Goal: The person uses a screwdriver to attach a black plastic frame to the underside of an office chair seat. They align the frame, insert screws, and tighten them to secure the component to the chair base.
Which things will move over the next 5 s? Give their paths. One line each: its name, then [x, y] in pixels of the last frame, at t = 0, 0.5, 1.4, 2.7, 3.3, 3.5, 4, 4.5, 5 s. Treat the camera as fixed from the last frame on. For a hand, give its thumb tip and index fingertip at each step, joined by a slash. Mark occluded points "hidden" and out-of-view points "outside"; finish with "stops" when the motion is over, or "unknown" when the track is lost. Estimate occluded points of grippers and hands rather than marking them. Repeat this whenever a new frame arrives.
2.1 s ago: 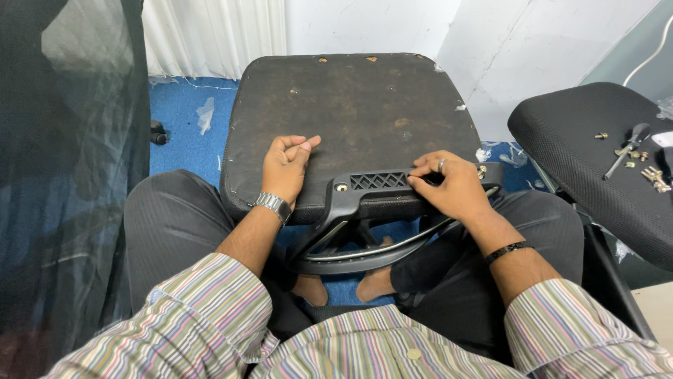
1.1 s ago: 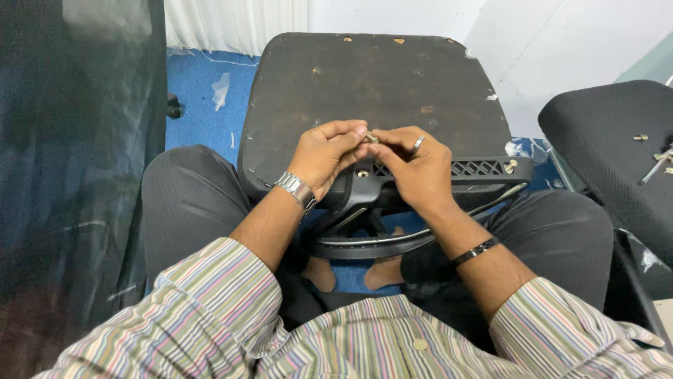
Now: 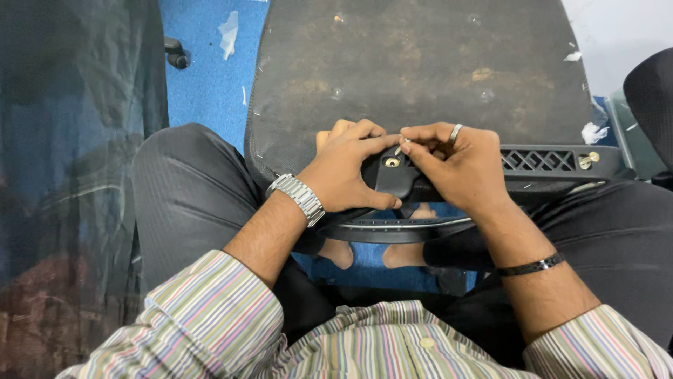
brass screw: [401, 146] [395, 163] [397, 168] hidden hidden hidden hidden hidden hidden
left hand: [394, 209]/[401, 142] [395, 209]/[403, 144] [394, 178]/[389, 152] [403, 170]/[411, 151] [602, 138]/[610, 110] [616, 149]/[624, 119] [567, 150]/[568, 121] [591, 123]/[590, 113] [473, 129]/[473, 129]
right hand: [407, 145]/[405, 132] [402, 161]/[398, 148] [399, 177]/[414, 142] outside outside outside outside outside [483, 156]/[483, 131]

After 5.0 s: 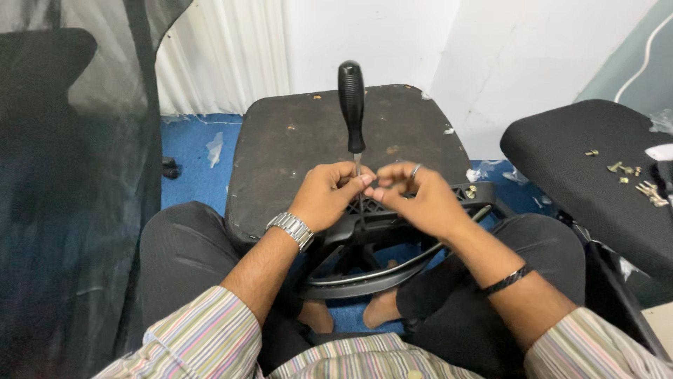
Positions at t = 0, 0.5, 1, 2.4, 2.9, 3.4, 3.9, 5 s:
black-handled screwdriver: [356, 145] [346, 132] [335, 142] [323, 156] [328, 128] [323, 147] [331, 149] [345, 137]
left hand: [366, 179]/[371, 180] [342, 220]/[338, 201] [338, 219]/[335, 209] [350, 173]/[337, 152] [348, 157]/[337, 134] [351, 157]/[339, 127] [351, 165]/[334, 114] [356, 164]/[343, 125]
right hand: [377, 195]/[376, 180] [346, 106]/[359, 78] [344, 117]/[366, 71] [319, 125]/[340, 79] [313, 122]/[329, 99] [341, 133]/[350, 69] [333, 125]/[339, 75] [333, 142]/[344, 91]

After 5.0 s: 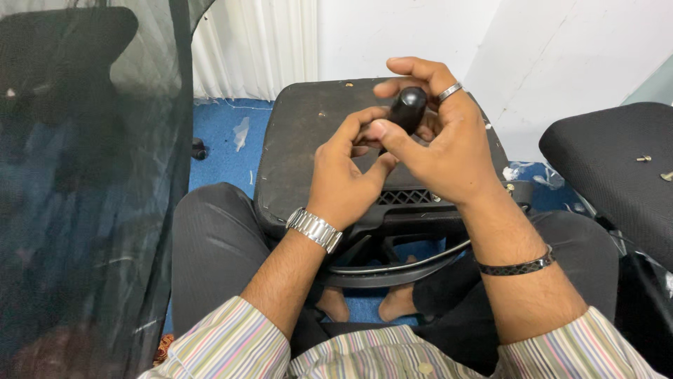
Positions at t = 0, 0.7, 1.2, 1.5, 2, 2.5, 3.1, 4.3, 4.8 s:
black-handled screwdriver: [401, 122] [391, 119] [382, 142] [377, 137] [380, 144] [378, 122] [388, 126] [381, 106] [387, 133]
left hand: [396, 153]/[385, 111] [391, 153]/[376, 116] [393, 159]/[374, 127] [390, 153]/[374, 121] [391, 160]/[374, 122] [385, 155]/[369, 122] [392, 163]/[371, 114] [387, 145]/[376, 104] [394, 153]/[382, 102]
right hand: [378, 128]/[392, 73] [371, 128]/[390, 78] [373, 117]/[388, 80] [370, 119]/[386, 75] [370, 120]/[387, 74] [367, 130]/[376, 76] [370, 128]/[386, 92] [368, 110]/[383, 68] [377, 108]/[383, 76]

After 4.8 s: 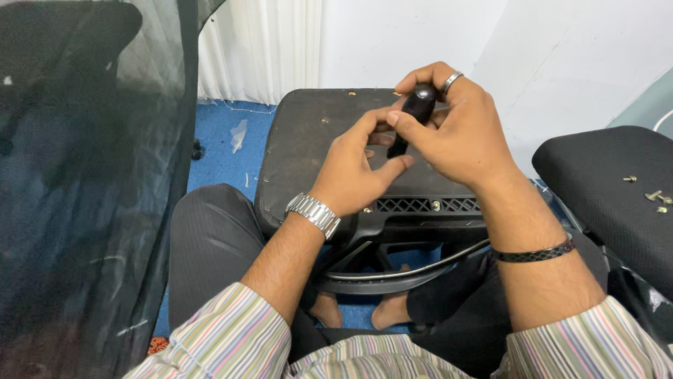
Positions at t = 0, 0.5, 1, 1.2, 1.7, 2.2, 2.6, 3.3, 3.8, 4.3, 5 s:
black-handled screwdriver: [401, 142] [404, 115] [401, 124] [394, 147] [397, 149] [398, 148] [390, 145] [379, 144] [374, 140] [383, 140] [383, 144]
left hand: [406, 162]/[396, 113] [401, 152]/[392, 112] [401, 160]/[392, 117] [401, 157]/[390, 112] [407, 159]/[395, 112] [349, 157]/[339, 139] [368, 246]/[356, 193] [370, 248]/[359, 192] [370, 248]/[359, 194] [373, 247]/[359, 194] [371, 226]/[369, 200]
right hand: [394, 117]/[401, 87] [391, 123]/[395, 90] [382, 130]/[401, 86] [388, 128]/[400, 91] [398, 117]/[415, 83] [390, 118]/[415, 90] [381, 127]/[397, 98] [396, 130]/[382, 112] [365, 122]/[382, 88] [369, 118]/[399, 83] [383, 121]/[386, 92]

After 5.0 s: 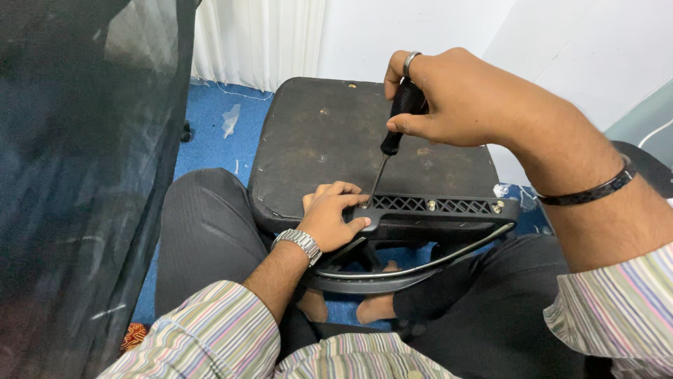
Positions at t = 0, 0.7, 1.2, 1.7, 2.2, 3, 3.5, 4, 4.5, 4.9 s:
black-handled screwdriver: [391, 143] [389, 143] [383, 137] [383, 139] [385, 138] [381, 146] [505, 133] [492, 142] [480, 141] [478, 143]
left hand: [368, 225]/[367, 199] [368, 219]/[365, 200] [356, 209]/[341, 186] [299, 180]/[251, 168] [298, 179]/[245, 165] [297, 175]/[247, 156] [417, 208]/[414, 196] [424, 208]/[425, 204] stops
right hand: [394, 121]/[398, 91] [383, 124]/[401, 89] [380, 129]/[382, 88] [386, 125]/[380, 89] [387, 123]/[388, 85] [373, 131]/[401, 83] [521, 105]/[570, 49] [487, 104]/[558, 78] [468, 106]/[536, 79] [466, 106]/[533, 75]

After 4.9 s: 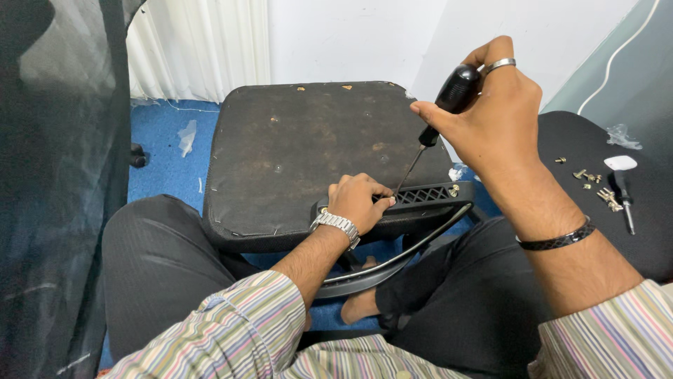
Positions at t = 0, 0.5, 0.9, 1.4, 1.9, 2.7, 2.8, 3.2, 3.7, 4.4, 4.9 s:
left hand: [393, 202]/[391, 196] [393, 202]/[391, 195] [413, 171]/[412, 163] [391, 210]/[391, 194] [390, 208]/[389, 195] [433, 140]/[420, 135] [435, 143]/[421, 130] [432, 152]/[420, 136] [432, 152]/[426, 116] [432, 153]/[430, 116] [439, 153]/[424, 127]
right hand: [414, 101]/[471, 65] [412, 105]/[469, 69] [403, 111]/[428, 67] [421, 102]/[442, 51] [411, 108]/[442, 65] [418, 107]/[425, 73] [421, 110]/[430, 82] [422, 110]/[440, 87] [435, 118]/[432, 55] [429, 127]/[433, 93] [415, 122]/[437, 97]

